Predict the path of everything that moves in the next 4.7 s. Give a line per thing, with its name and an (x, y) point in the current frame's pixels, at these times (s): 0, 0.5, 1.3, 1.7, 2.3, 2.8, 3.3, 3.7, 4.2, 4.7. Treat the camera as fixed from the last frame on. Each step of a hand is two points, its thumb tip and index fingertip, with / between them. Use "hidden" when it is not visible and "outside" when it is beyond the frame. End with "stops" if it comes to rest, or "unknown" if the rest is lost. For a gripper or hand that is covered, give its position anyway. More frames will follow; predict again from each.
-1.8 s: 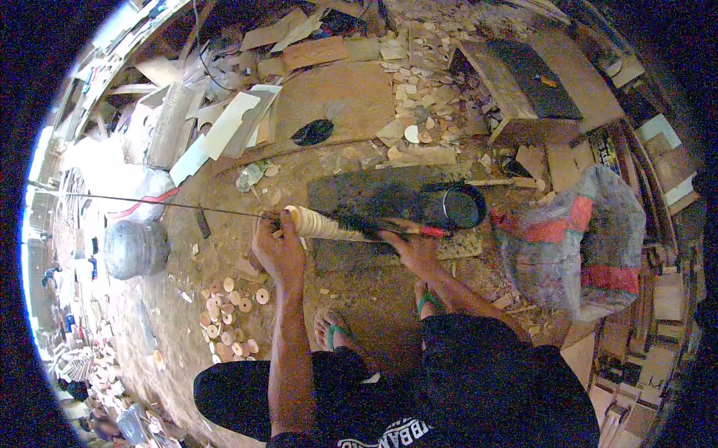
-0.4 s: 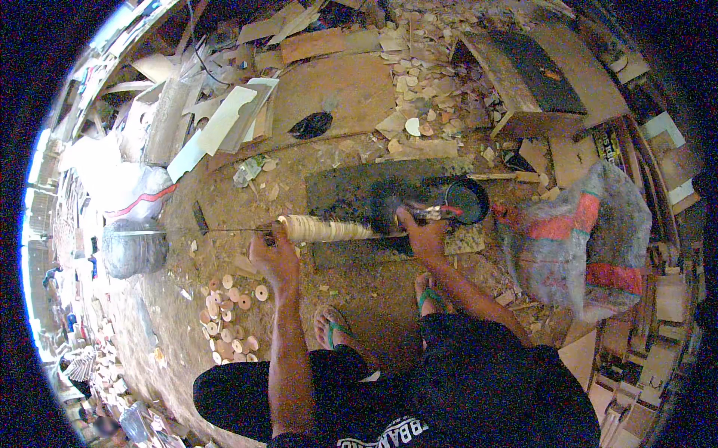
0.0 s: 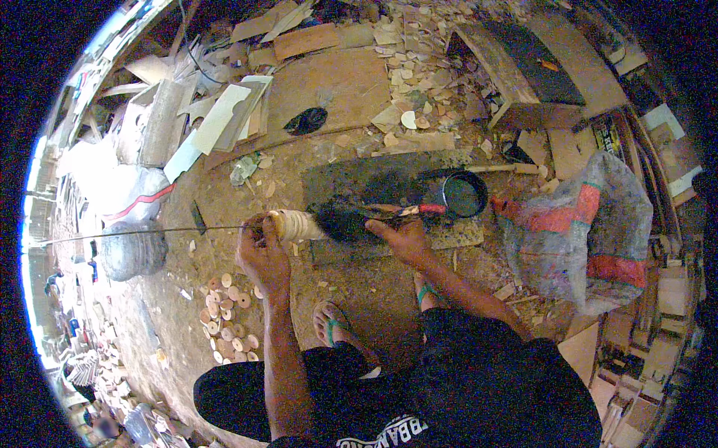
paintbrush with red-tipped handle: (378, 214) (375, 213) (387, 211) (424, 229) (490, 180) (399, 221) (398, 224) (380, 219) (380, 211) (365, 212)
left hand: (267, 218)/(269, 218) (270, 212)/(269, 211) (282, 210)/(279, 210) (268, 216)/(266, 218) (267, 215)/(265, 217) (265, 210)/(266, 213) (266, 211)/(266, 215) (271, 205)/(269, 215) (268, 202)/(263, 212) (260, 203)/(258, 210)
right hand: (373, 228)/(376, 220) (370, 229)/(372, 217) (379, 226)/(384, 212) (416, 231)/(429, 220) (481, 183)/(492, 184) (393, 227)/(400, 212) (400, 233)/(406, 221) (377, 232)/(379, 219) (374, 232)/(379, 217) (361, 226)/(363, 209)

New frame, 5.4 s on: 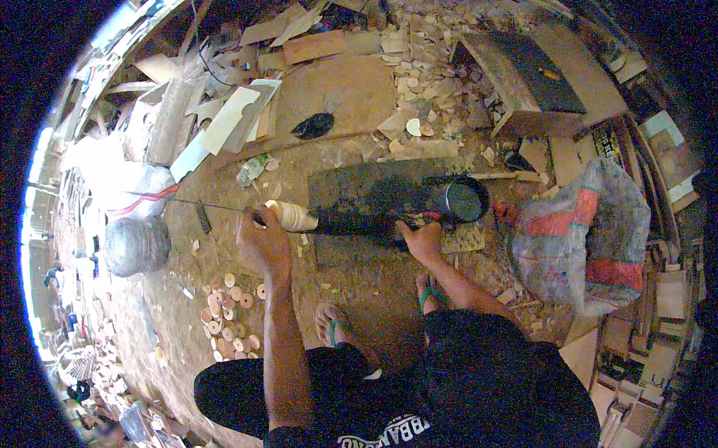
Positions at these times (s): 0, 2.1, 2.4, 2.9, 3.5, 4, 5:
metal rod with stacked wooden discs: (311, 221) (316, 222) (314, 225) (310, 227) (303, 235) (308, 230) (311, 225)
paintbrush with red-tipped handle: (411, 220) (388, 213) (413, 209) (415, 212) (408, 240) (415, 218) (390, 215)
left hand: (262, 204)/(259, 211) (275, 210)/(272, 217) (269, 212)/(265, 218) (255, 221)/(257, 231) (248, 231)/(250, 239) (251, 229)/(250, 221) (256, 225)/(256, 222)
right hand: (393, 221)/(404, 216) (376, 222)/(379, 210) (397, 219)/(405, 214) (399, 220)/(412, 215) (399, 236)/(411, 230) (401, 220)/(409, 220) (381, 224)/(390, 219)

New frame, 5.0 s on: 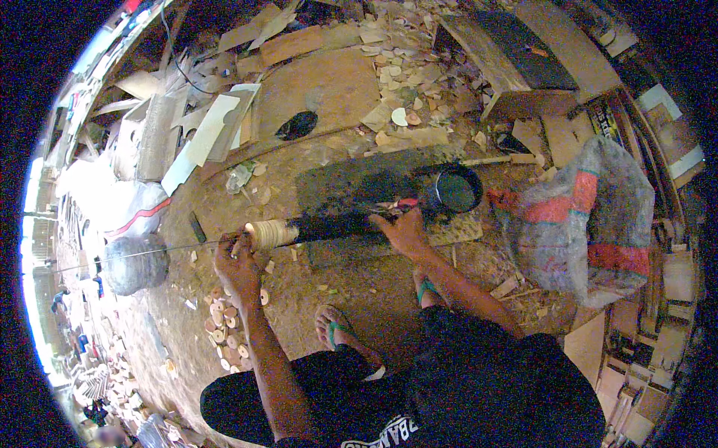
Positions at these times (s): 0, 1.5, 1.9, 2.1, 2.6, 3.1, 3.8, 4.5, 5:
paintbrush with red-tipped handle: (380, 211) (369, 209) (397, 214) (359, 195) (399, 203) (409, 215) (403, 213) (401, 203) (416, 213)
left hand: (244, 235)/(244, 232) (258, 224)/(259, 235) (255, 221)/(258, 233) (260, 218)/(259, 227) (243, 226)/(245, 232) (242, 235)/(242, 240) (242, 235)/(246, 243) (247, 231)/(245, 234) (240, 237)/(239, 241)
right hand: (372, 221)/(382, 214) (369, 217)/(380, 210) (385, 220)/(393, 210) (352, 210)/(356, 201) (385, 206)/(395, 207) (395, 218)/(409, 222) (389, 217)/(400, 209) (390, 208)/(400, 203) (398, 215)/(410, 208)

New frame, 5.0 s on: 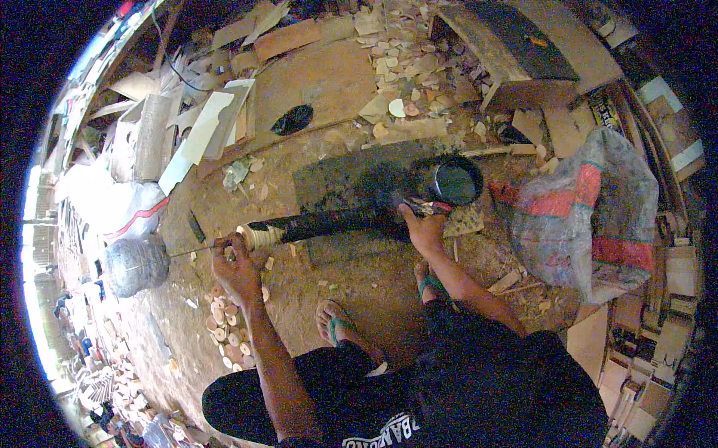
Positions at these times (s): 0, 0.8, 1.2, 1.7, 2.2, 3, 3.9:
paintbrush with red-tipped handle: (416, 205) (382, 210) (411, 226) (409, 230) (411, 219) (424, 204) (394, 188)
left hand: (237, 235)/(236, 239) (240, 231)/(241, 233) (241, 230)/(238, 234) (240, 234)/(238, 232) (245, 232)/(238, 228) (248, 230)/(244, 230) (247, 234)/(244, 223)
right hand: (398, 208)/(410, 200) (378, 219)/(384, 212) (398, 222)/(412, 213) (396, 225)/(411, 220) (397, 218)/(409, 216) (406, 205)/(415, 203) (383, 200)/(393, 197)

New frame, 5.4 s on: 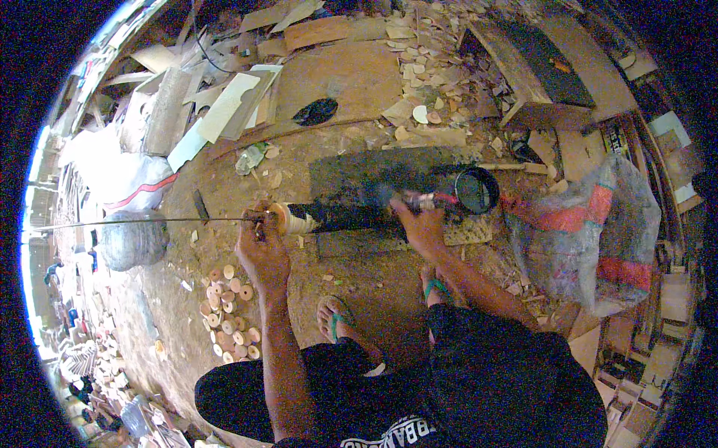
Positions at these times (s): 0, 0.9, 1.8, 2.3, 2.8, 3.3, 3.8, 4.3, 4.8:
metal rod with stacked wooden discs: (315, 217) (319, 219) (320, 223) (324, 220) (328, 219) (331, 216) (331, 213) stops
paintbrush with red-tipped handle: (412, 199) (412, 193) (405, 190) (408, 188) (408, 191) (410, 199) (418, 186) (416, 205) (506, 186)
left hand: (268, 213)/(266, 205) (277, 216)/(274, 207) (283, 222)/(279, 212) (289, 218)/(286, 207) (296, 220)/(292, 207) (295, 213)/(291, 203) (299, 202)/(294, 207) (296, 197)/(291, 203) (283, 209)/(282, 201)
right hand: (392, 208)/(400, 202) (392, 204)/(399, 199) (386, 202)/(394, 199) (386, 196)/(394, 190) (389, 198)/(397, 190) (388, 202)/(393, 194) (393, 195)/(402, 188) (396, 212)/(403, 202) (495, 184)/(502, 186)

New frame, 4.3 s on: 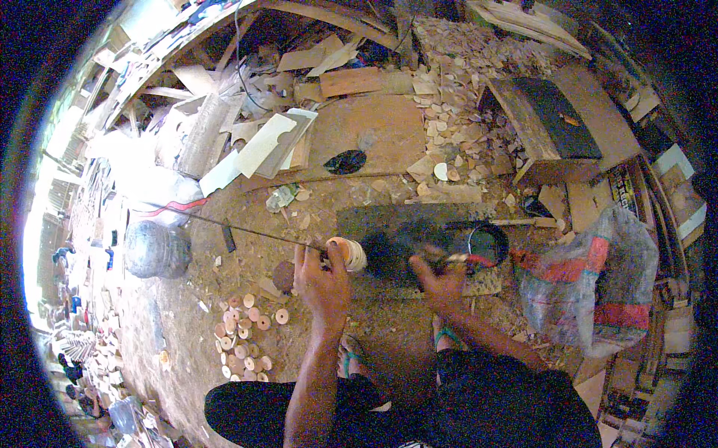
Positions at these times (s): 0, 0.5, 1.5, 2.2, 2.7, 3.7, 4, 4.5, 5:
metal rod with stacked wooden discs: (360, 256) (357, 257) (376, 248) (369, 236) (361, 239) stops
paintbrush with red-tipped handle: (433, 258) (515, 241) (520, 244) (456, 247) (437, 227) (435, 227) (435, 265) stops
left hand: (329, 242)/(323, 246) (317, 251)/(315, 243) (342, 234)/(345, 230) (346, 217)/(342, 220) (333, 220)/(326, 226) (337, 232)/(333, 230) (337, 236)/(333, 232) (342, 236)/(338, 232) (349, 239)/(345, 238)
right hand: (415, 263)/(421, 254) (505, 239)/(511, 241) (513, 242)/(519, 241) (436, 239)/(444, 232) (422, 239)/(425, 234) (419, 227)/(425, 222) (420, 260)/(425, 253) (421, 263)/(427, 252) (425, 264)/(433, 251)

